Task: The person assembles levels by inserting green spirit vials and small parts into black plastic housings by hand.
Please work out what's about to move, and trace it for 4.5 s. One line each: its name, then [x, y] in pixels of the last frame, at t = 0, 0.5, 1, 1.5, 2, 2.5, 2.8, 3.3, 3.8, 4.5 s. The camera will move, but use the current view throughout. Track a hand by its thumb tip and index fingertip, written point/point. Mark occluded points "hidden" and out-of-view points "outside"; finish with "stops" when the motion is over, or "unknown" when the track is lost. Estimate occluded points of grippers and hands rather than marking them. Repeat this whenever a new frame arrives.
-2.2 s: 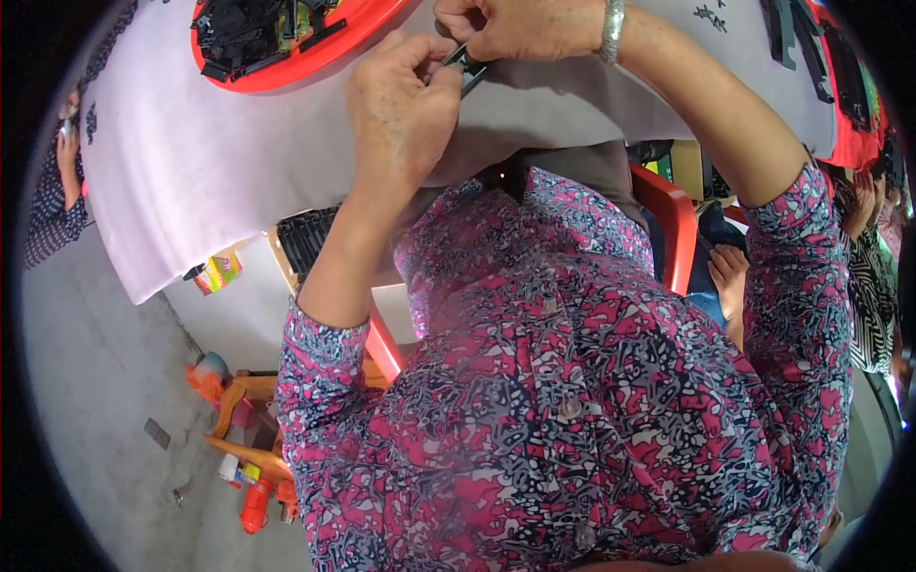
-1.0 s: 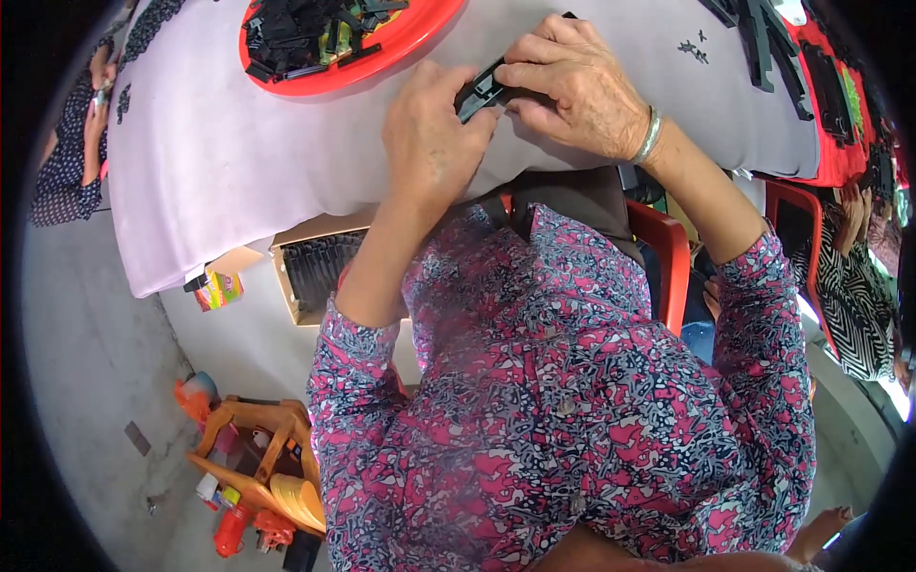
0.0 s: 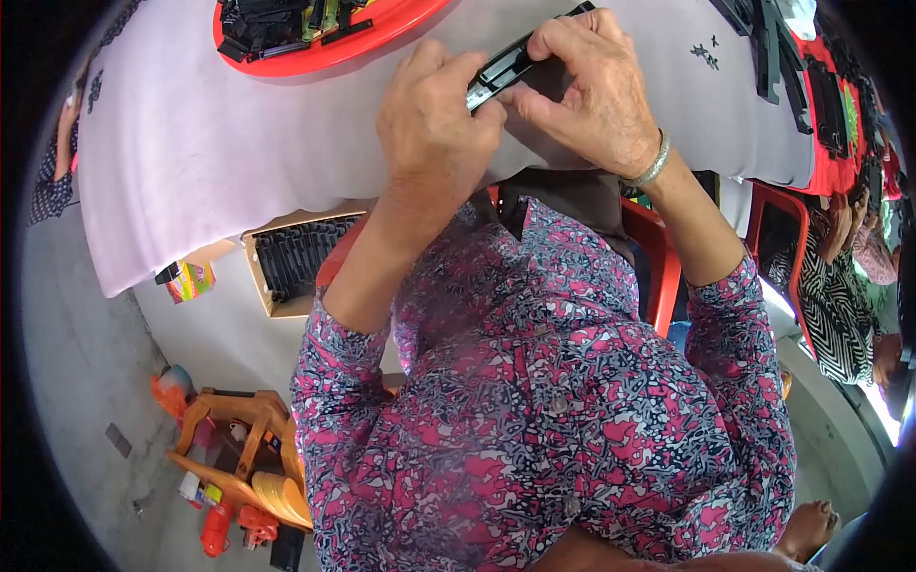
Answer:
black plastic level housing: [504, 69] [503, 68] [177, 179] [153, 199] stops
black plastic level housing: hidden hidden outside outside outside outside outside [520, 52] [486, 62] [495, 87]
black plastic level housing: hidden hidden outside outside outside outside outside outside outside [689, 9]
left hand: [484, 101]/[482, 68] [476, 112]/[466, 73] [198, 214]/[175, 214] [173, 216]/[133, 224] [277, 170]/[254, 152] outside outside [466, 14]/outside [370, 60]/outside [457, 130]/[450, 84]
right hand: [522, 89]/[539, 54] [542, 68]/[559, 41] [614, 0]/outside outside outside outside outside outside outside [566, 74]/[543, 46]

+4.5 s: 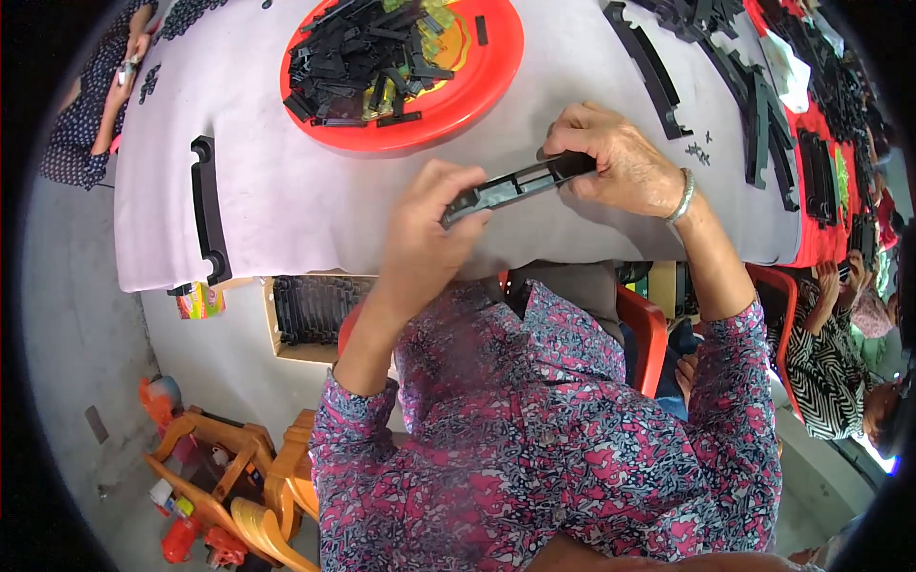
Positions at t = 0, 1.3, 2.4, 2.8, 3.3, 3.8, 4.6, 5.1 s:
black plastic level housing: [515, 186] [539, 184] [538, 189] [540, 186] [548, 174] [545, 176] [547, 173] [538, 178]
left hand: [482, 216]/[481, 178] [501, 207]/[499, 172] [517, 207]/[515, 165] [531, 197]/[532, 160] [534, 174]/[529, 154] [529, 172]/[521, 162] [521, 171]/[510, 164] [521, 174]/[519, 164]
right hand: [571, 175]/[555, 151] outside [571, 170]/[567, 163] [563, 167]/[567, 160] [553, 175]/[552, 170] [559, 186]/[555, 158] [570, 160]/[577, 145] [559, 158]/[555, 152]

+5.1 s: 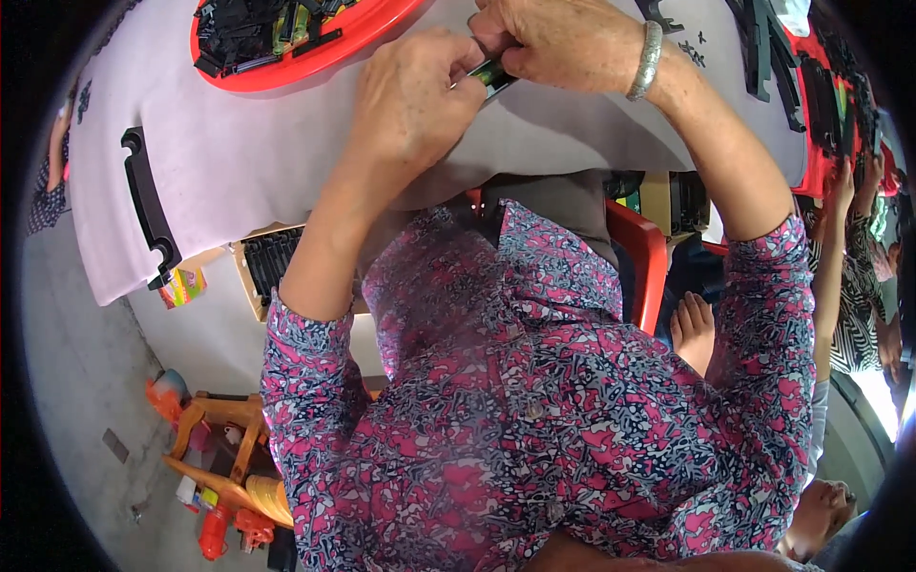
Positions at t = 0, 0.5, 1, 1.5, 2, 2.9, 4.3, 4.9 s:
black plastic level housing: [487, 77] [481, 70] [452, 73] [454, 95] [459, 99] [478, 82] [491, 96] [471, 102]
green spirit vial: [485, 71] [470, 69] [457, 67] hidden hidden [480, 75] [490, 90] hidden
left hand: [469, 79]/[467, 68] [462, 68]/[465, 55] [405, 99]/[403, 77] [429, 109]/[428, 90] [438, 105]/[440, 88] [436, 102]/[436, 91] [443, 128]/[448, 80] [458, 124]/[462, 86]
right hand: [516, 55]/[510, 50] [492, 57]/[491, 49] [485, 39]/[474, 34] [477, 68]/[481, 61] [484, 76]/[488, 68] [509, 6]/[506, 5] [520, 53]/[529, 60] [490, 83]/[492, 81]

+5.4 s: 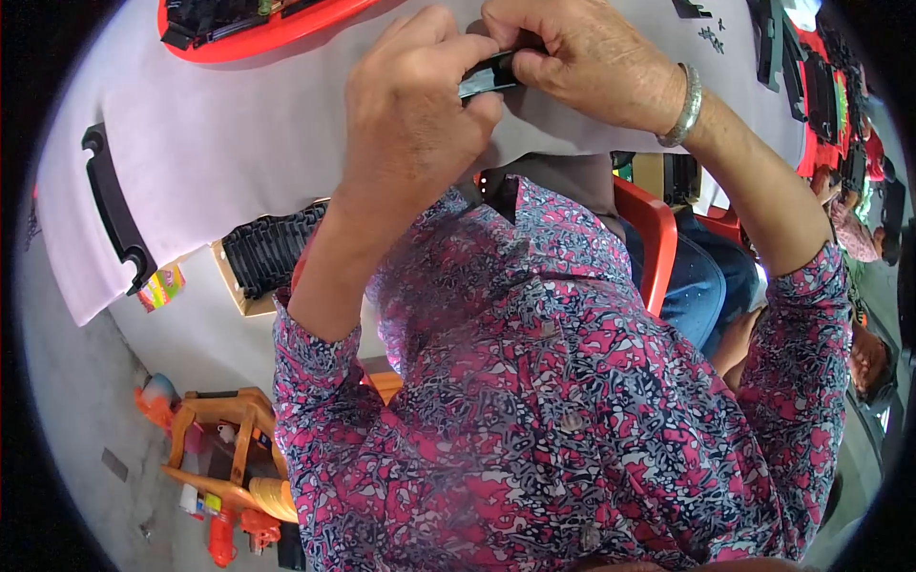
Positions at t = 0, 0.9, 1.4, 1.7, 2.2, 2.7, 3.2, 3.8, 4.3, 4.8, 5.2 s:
black plastic level housing: [499, 71] [501, 70] [520, 70] [514, 71] [514, 33] [524, 34] [500, 25] [503, 19] [484, 28] [502, 32] [513, 35]
green spirit vial: hidden [514, 66] [534, 58] [527, 61] [535, 27] [547, 30] [524, 19] [526, 21] [508, 27] [517, 24] [520, 17]
left hand: [487, 91]/[494, 47] [482, 90]/[483, 42] [472, 90]/[471, 52] [457, 84]/[454, 56] [432, 27]/[458, 3] [481, 24]/[508, 4] [456, 19]/[476, 11] [456, 24]/[469, 14] [440, 26]/[463, 0] [429, 76]/[443, 16] [422, 91]/[416, 26]
right hand: [521, 59]/[517, 49] [526, 59]/[512, 47] [623, 9]/[621, 20] [589, 12]/[601, 32] [558, 37]/[571, 7] [555, 37]/[567, 27] [535, 27]/[550, 22] [533, 17]/[546, 21] [527, 22]/[540, 19] [545, 15]/[552, 17] outside

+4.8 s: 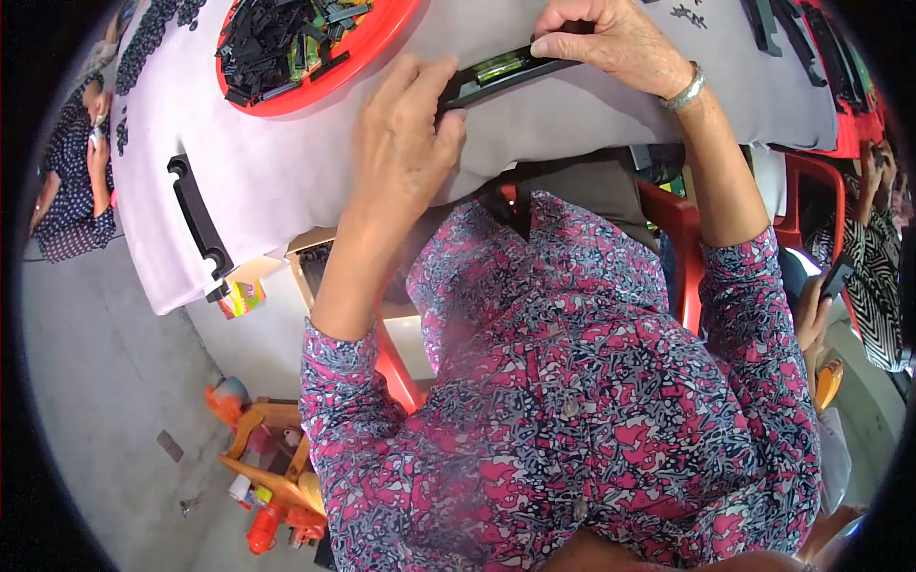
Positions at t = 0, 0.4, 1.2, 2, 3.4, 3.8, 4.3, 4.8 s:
black plastic level housing: [504, 73] [507, 75] [528, 77] [528, 77] [531, 87] [530, 85] [528, 86] [538, 78]
small black plastic cover strip: hidden hidden outside [463, 42] [543, 77] stops
left hand: [455, 119]/[454, 68] [449, 132]/[432, 81] [471, 123]/[443, 76] [434, 62]/[432, 47] [513, 120]/[501, 85] [509, 119]/[496, 80] [514, 124]/[501, 77] [502, 127]/[527, 94]
right hand: [537, 50]/[547, 50] outside outside [501, 30]/[500, 25] [568, 55]/[575, 63] [571, 54]/[578, 62] [570, 53]/[575, 59] [567, 59]/[571, 66]

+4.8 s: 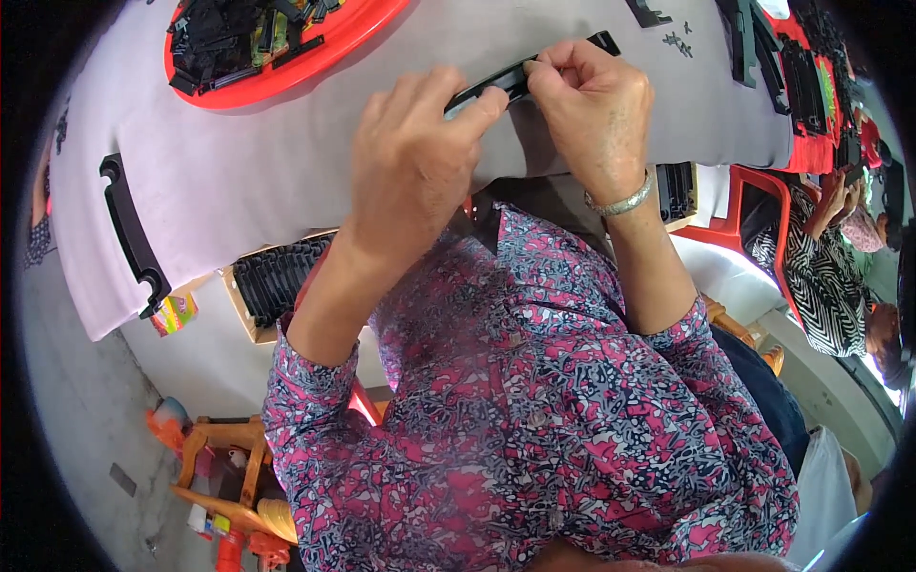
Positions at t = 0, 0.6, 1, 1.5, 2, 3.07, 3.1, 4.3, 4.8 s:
left hand: [462, 130]/[494, 98] [463, 130]/[495, 93] [459, 122]/[512, 86] [455, 121]/[508, 85] [456, 119]/[505, 84] [470, 122]/[516, 86] stops
right hand: [539, 65]/[540, 72] [544, 97]/[534, 80] [528, 114]/[530, 85] [523, 117]/[524, 86] [546, 61]/[547, 54] [546, 66]/[551, 62] [549, 67]/[556, 64] [549, 68]/[552, 60] [543, 75]/[553, 71]

